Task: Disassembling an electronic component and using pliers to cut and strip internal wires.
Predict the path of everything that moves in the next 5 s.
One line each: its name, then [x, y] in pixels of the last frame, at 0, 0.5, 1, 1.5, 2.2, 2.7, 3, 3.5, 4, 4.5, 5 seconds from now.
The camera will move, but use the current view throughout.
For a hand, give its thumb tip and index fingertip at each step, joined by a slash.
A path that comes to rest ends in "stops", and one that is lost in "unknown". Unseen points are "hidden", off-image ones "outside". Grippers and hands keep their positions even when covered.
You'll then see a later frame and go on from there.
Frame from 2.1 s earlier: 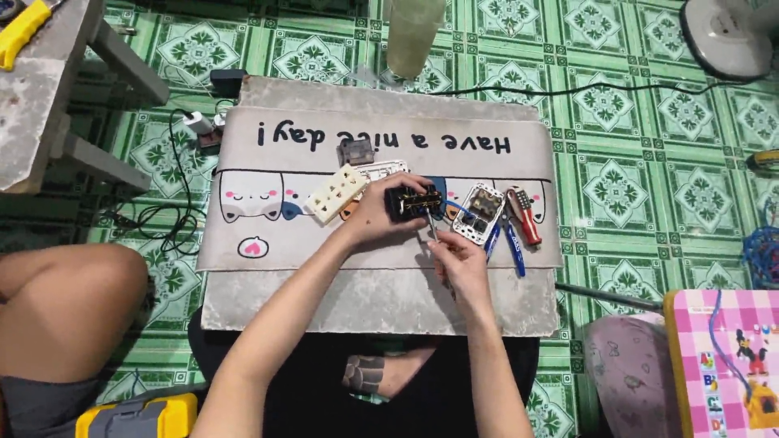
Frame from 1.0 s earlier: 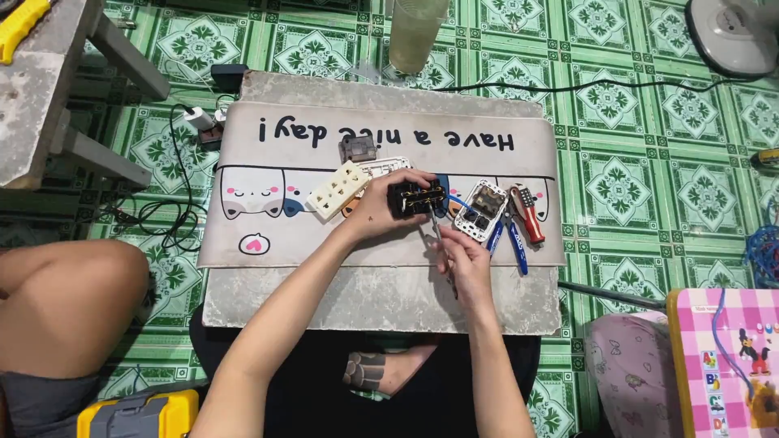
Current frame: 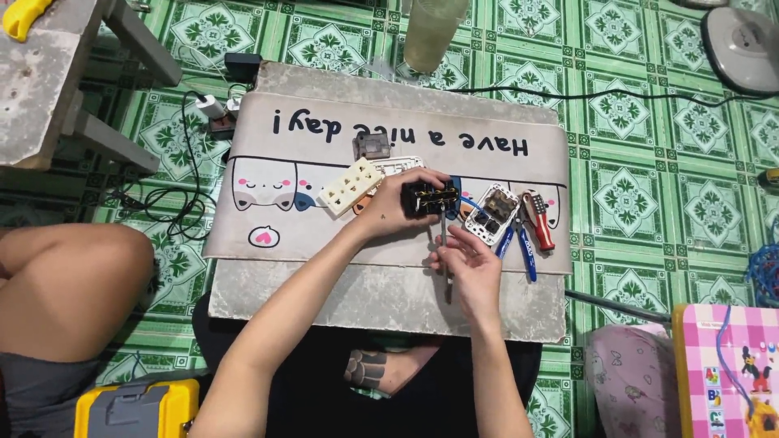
black socket base with brass contacts: [430, 200] [432, 198] [427, 195] [428, 195] [427, 200] [428, 203] [428, 196] [422, 181] [428, 177] stops
metal screwdriver shaft: [446, 257] [473, 245] [465, 212] [462, 216] [457, 216] [460, 219] [457, 235] [460, 235] [433, 242] [461, 221] [461, 216]
left hand: [440, 221]/[443, 188] [440, 220]/[446, 186] [436, 221]/[438, 183] [437, 219]/[439, 181] [433, 220]/[441, 188] [437, 225]/[441, 192] [434, 219]/[427, 178] [430, 201]/[420, 153] [431, 195]/[421, 145] stops
right hand: [439, 254]/[449, 229] [471, 234]/[471, 230] [459, 209]/[457, 201] [455, 204]/[449, 200] [449, 208]/[452, 204] [449, 213]/[454, 207] [444, 240]/[446, 236] [446, 237]/[436, 233] [436, 222]/[426, 218] [470, 213]/[452, 209] [440, 206]/[443, 196]

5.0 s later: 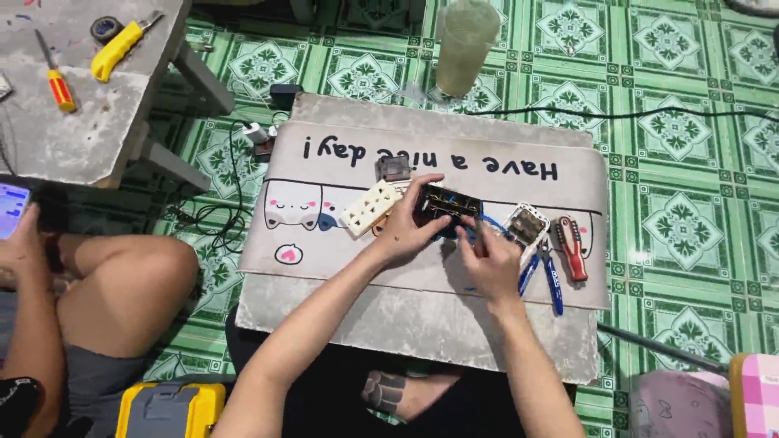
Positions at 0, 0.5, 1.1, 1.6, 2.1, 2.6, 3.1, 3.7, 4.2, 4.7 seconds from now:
metal screwdriver shaft: [480, 243] [484, 239] [475, 238] [460, 242] [462, 244] [491, 243] [494, 241] [499, 240] [507, 245] [518, 229]
left hand: [446, 217]/[440, 174] [446, 227]/[446, 183] [445, 229]/[447, 182] [445, 231]/[452, 181] [440, 230]/[454, 182] [448, 221]/[443, 176] [444, 215]/[439, 180] [441, 210]/[438, 177] [449, 234]/[445, 189] [445, 236]/[443, 194]
right hand: [459, 232]/[461, 222] [465, 229]/[466, 224] [465, 229]/[468, 226] [454, 234]/[455, 230] [452, 234]/[451, 230] [480, 230]/[478, 230] [486, 229]/[485, 229] [484, 227]/[488, 226] [482, 236]/[484, 227] [494, 236]/[491, 234]

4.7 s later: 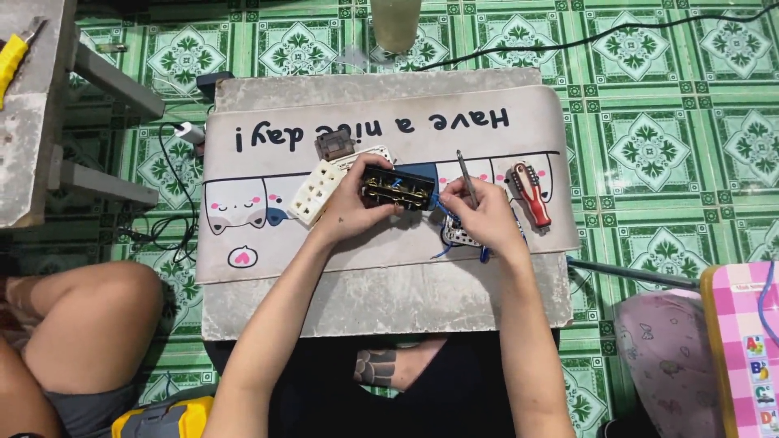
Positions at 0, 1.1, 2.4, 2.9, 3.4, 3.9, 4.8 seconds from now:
black socket base with brass contacts: [397, 189] [399, 187] [389, 185] [389, 183] [383, 181] [379, 179] [387, 183]
metal screwdriver shaft: [470, 187] [463, 191] [494, 180] [456, 195] [463, 186] [431, 188] [438, 193]
left hand: [397, 209]/[386, 165] [390, 198]/[388, 166] [383, 191]/[378, 159] [388, 192]/[379, 146] [379, 179]/[375, 152] [380, 176]/[369, 131] [396, 191]/[386, 137]
right hand: [447, 200]/[444, 198] [447, 192]/[445, 192] [479, 170]/[483, 171] [441, 192]/[436, 175] [452, 179]/[447, 171] [436, 186]/[425, 186] [428, 195]/[424, 188]

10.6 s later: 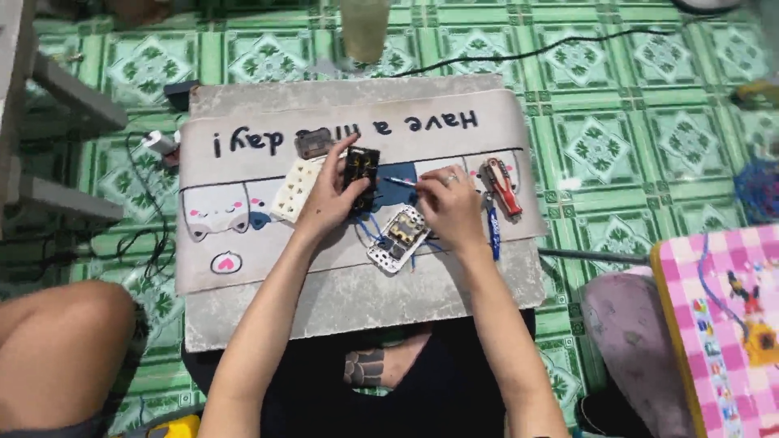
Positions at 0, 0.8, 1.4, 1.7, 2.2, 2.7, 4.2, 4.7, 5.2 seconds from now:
black socket base with brass contacts: [360, 179] [365, 181] [373, 178] [372, 179] [373, 176] [369, 177] [375, 177] [373, 184] [377, 190]
metal screwdriver shaft: [420, 187] [437, 154] stops
blue-handled cutting pliers: [492, 225] [461, 231] [406, 213] [405, 212] [405, 207] [404, 206] [424, 191] [450, 189] [450, 189]
left hand: [366, 181]/[358, 136] [364, 186]/[361, 139] [382, 191]/[371, 171] [382, 190]/[371, 173] [384, 186]/[371, 178] [377, 184]/[367, 175] [371, 179]/[371, 158] [366, 186]/[367, 151] [372, 184]/[377, 149]
right hand: [421, 189]/[417, 189] [455, 250]/[447, 216] [392, 207]/[403, 189] [392, 208]/[403, 192] [393, 206]/[405, 192] [387, 202]/[399, 183] [423, 174]/[417, 170] [389, 199]/[388, 191] [386, 203]/[386, 194]

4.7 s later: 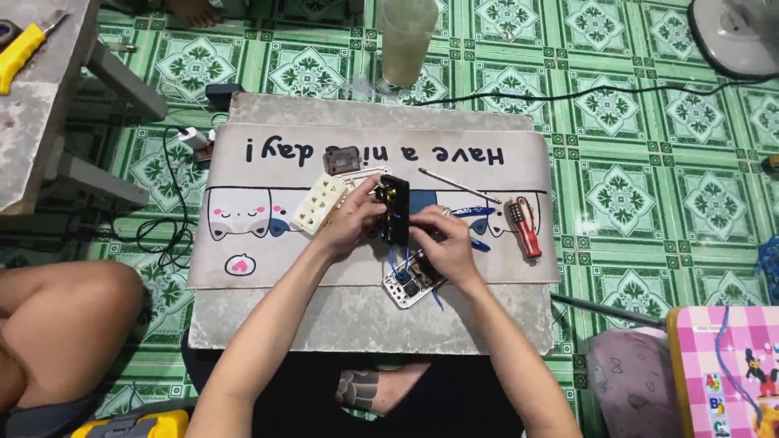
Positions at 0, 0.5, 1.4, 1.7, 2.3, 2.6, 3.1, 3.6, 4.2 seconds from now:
black socket base with brass contacts: [393, 209] [397, 216] [395, 214] [387, 205] [387, 196] [387, 195] [385, 196] [344, 159] [320, 261]
white switch plate with blue wires: [414, 279] [414, 279] [414, 279] [414, 279] [414, 279] [414, 279] [411, 295] [419, 296] [416, 261]
left hand: [387, 211]/[393, 176] [392, 210]/[403, 176] [394, 204]/[403, 165] [385, 201]/[390, 160] [382, 188]/[370, 165] [384, 190]/[369, 168] [377, 186]/[364, 164] [331, 162]/[315, 142] [328, 286]/[312, 225]
right hand: [407, 227]/[408, 218] [404, 230]/[406, 221] [413, 224]/[410, 221] [413, 222]/[411, 208] [398, 242]/[403, 231] [394, 246]/[398, 240] [388, 278]/[397, 279] [394, 291]/[413, 292] [414, 232]/[416, 236]

